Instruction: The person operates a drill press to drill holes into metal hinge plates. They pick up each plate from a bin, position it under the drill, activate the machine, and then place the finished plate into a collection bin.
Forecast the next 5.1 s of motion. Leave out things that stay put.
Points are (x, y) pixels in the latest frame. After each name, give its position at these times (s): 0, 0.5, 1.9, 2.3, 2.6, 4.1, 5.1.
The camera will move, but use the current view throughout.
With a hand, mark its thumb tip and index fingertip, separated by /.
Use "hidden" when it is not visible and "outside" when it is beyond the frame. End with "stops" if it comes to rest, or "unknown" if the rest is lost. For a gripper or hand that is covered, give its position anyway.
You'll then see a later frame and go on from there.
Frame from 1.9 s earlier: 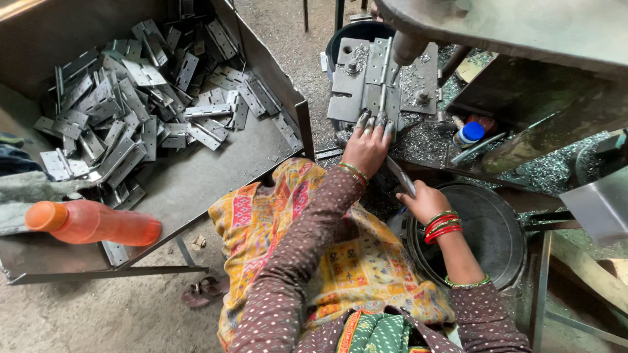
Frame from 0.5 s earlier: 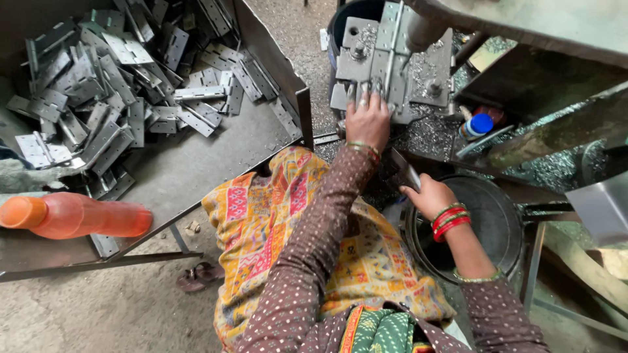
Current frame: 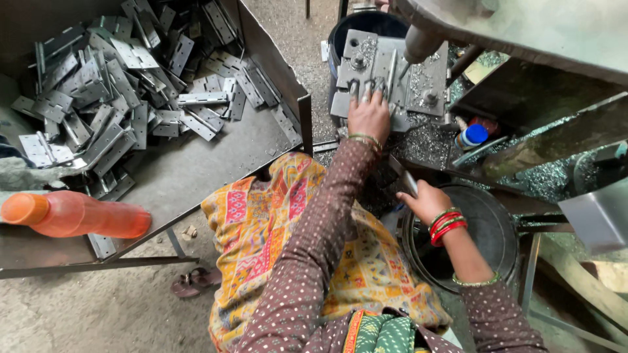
drill press feed lever: (403, 174) (401, 173) (393, 171) (397, 174) (396, 184) (395, 186) (428, 161)
steel hinge plate: (390, 74) (389, 61) (377, 97) (383, 103) (387, 94) (391, 68) (396, 55)
left hand: (382, 110)/(381, 103) (380, 97)/(379, 100) (377, 110)/(369, 92) (385, 127)/(373, 113) (384, 122)/(379, 111) (384, 107)/(384, 101) (307, 112)/(289, 100)
right hand: (401, 198)/(419, 198) (400, 198)/(418, 198) (393, 192)/(409, 194) (397, 196)/(415, 196) (394, 203)/(408, 204) (393, 204)/(406, 203) (435, 194)/(455, 202)

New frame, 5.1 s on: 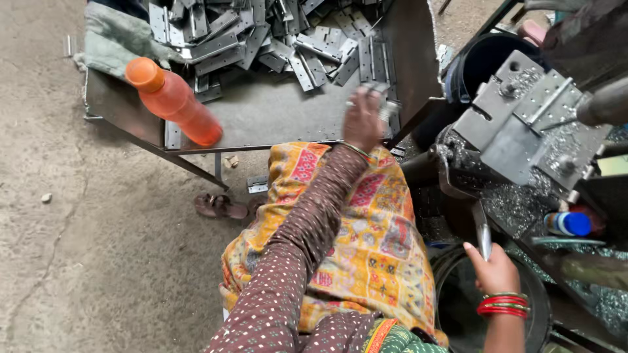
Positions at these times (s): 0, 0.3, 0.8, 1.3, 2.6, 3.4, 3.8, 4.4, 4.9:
drill press feed lever: (478, 214) (499, 239) (487, 235) (445, 208) (430, 216) (443, 209) (442, 210) (439, 203) (438, 206)
steel hinge plate: (308, 71) (314, 78) (320, 91) (489, 152) (498, 117) (518, 93) (511, 97) (495, 134) (473, 134)
left hand: (392, 106)/(381, 85) (329, 90)/(325, 79) (306, 101)/(304, 86) (452, 176)/(463, 165) (460, 143)/(461, 135) (478, 122)/(477, 121) (472, 128)/(473, 125) (491, 155)/(486, 152) (462, 160)/(455, 136)
right hand: (465, 247)/(481, 265) (486, 271)/(497, 287) (473, 263)/(485, 280) (432, 228)/(448, 237) (418, 230)/(431, 237) (429, 231)/(444, 242) (430, 229)/(443, 239) (425, 221)/(439, 234) (424, 225)/(440, 236)

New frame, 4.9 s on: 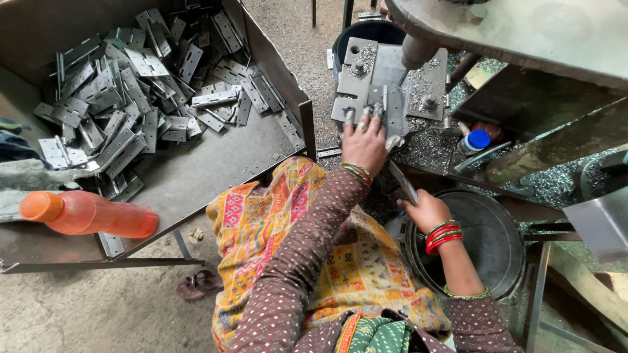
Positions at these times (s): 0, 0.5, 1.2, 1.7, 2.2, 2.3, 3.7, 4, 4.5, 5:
drill press feed lever: (400, 179) (401, 191) (407, 181) (407, 183) (409, 182) (410, 181) (521, 225) (494, 194) (467, 173) (453, 176)
steel hinge plate: (385, 109) (389, 100) (389, 95) (391, 83) (393, 73) (394, 67) (393, 62) stops
left hand: (393, 133)/(377, 117) (387, 127)/(383, 114) (394, 119)/(384, 110) (386, 117)/(385, 110) (389, 114)/(388, 107) (390, 109)/(389, 104) (267, 133)/(259, 112) (280, 156)/(272, 143) (284, 147)/(279, 139) (282, 158)/(281, 139)
right hand: (399, 202)/(418, 204) (395, 208)/(411, 203) (408, 205)/(424, 206) (407, 207)/(423, 208) (407, 205)/(425, 206) (407, 205)/(425, 206) (529, 263)/(549, 275) (498, 228)/(521, 239) (469, 201)/(494, 212) (455, 203)/(474, 210)

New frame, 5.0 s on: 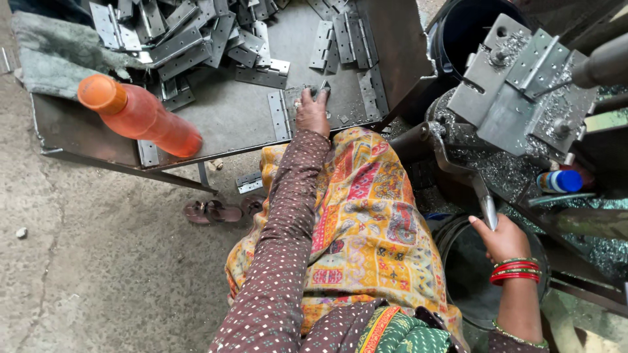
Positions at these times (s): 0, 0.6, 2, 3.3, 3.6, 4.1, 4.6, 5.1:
drill press feed lever: (481, 191) (440, 173) (444, 163) (431, 169) (432, 172) (427, 183) stops
steel hinge plate: (539, 64) (539, 64) (539, 64) (539, 64) (531, 46) (535, 45) hidden hidden
steel hinge plate: (318, 96) (364, 122) (449, 187) (451, 101) (461, 90) (466, 91) (467, 78) (480, 67)
left hand: (318, 110)/(324, 89) (363, 137)/(360, 115) (424, 203)/(438, 184) (436, 145)/(428, 123) (437, 117)/(441, 107) (441, 118)/(442, 110) (439, 113)/(440, 106) (449, 105)/(451, 98)
right hand: (472, 218)/(485, 230) (427, 196)/(442, 182) (452, 186)/(448, 182) (423, 198)/(440, 197) (425, 198)/(442, 197) (418, 201)/(433, 202) stops

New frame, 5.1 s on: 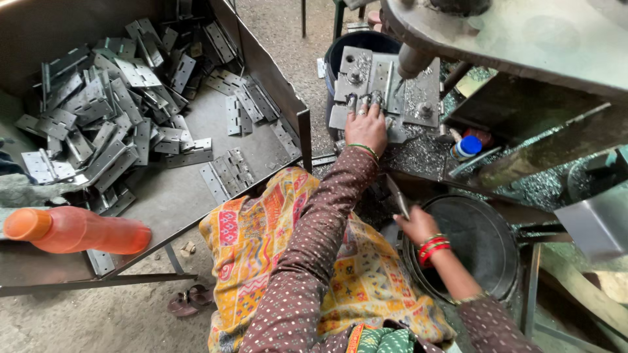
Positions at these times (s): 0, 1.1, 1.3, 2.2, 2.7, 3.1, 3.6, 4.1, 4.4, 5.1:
drill press feed lever: (395, 193) (390, 180) (390, 181) (394, 194) (396, 188) (399, 186) (398, 188) (402, 190) (432, 171) (480, 179)
steel hinge plate: (387, 84) (384, 114) (371, 110) (383, 106) (382, 95) (383, 93) (387, 82) (388, 70) stops
steel hinge plate: (218, 180) (218, 180) (218, 180) (218, 180) (218, 180) (218, 180) (218, 180) (218, 180) (218, 180) (232, 179)
left hand: (378, 122)/(377, 115) (380, 135)/(378, 133) (394, 115)/(389, 114) (386, 129)/(373, 120) (377, 119)/(375, 110) (373, 127)/(374, 117) (377, 119)/(377, 111) (385, 115)/(385, 109) (289, 137)/(273, 126) (259, 140)/(238, 131)
right hand: (392, 212)/(407, 210) (389, 202)/(407, 205) (390, 203)/(407, 206) (393, 212)/(408, 214) (396, 210)/(413, 211) (397, 207)/(415, 207) (396, 208)/(413, 208) (397, 211)/(413, 206) (435, 198)/(454, 205) (484, 207)/(497, 212)

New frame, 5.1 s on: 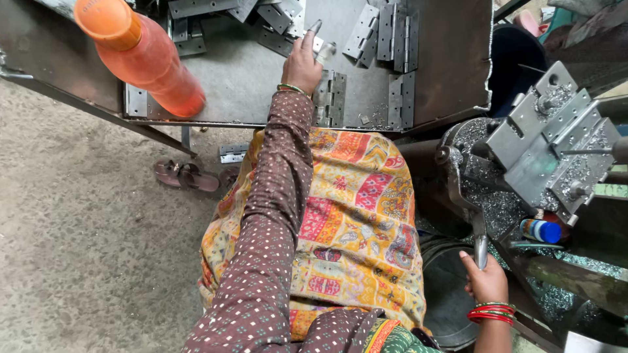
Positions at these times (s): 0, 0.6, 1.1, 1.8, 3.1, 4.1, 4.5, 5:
drill press feed lever: (479, 231) (467, 222) (448, 212) (406, 176) (398, 191) (394, 196) (407, 188) (407, 187)
steel hinge plate: (304, 93) (299, 85) (288, 76) (514, 161) (518, 129) (547, 111) (524, 134) (603, 202)
left hand: (327, 55)/(313, 28) (316, 54)/(316, 29) (288, 70)/(293, 67) (416, 124)/(422, 101) (442, 122)/(441, 119) (458, 114)/(457, 107) (432, 138)/(431, 136) (468, 152)/(460, 150)
right hand: (462, 253)/(468, 263) (451, 245)/(456, 256) (431, 228)/(438, 242) (391, 192)/(401, 201) (387, 203)/(396, 209) (382, 206)/(391, 217) (395, 206)/(405, 216) (394, 203)/(402, 215)

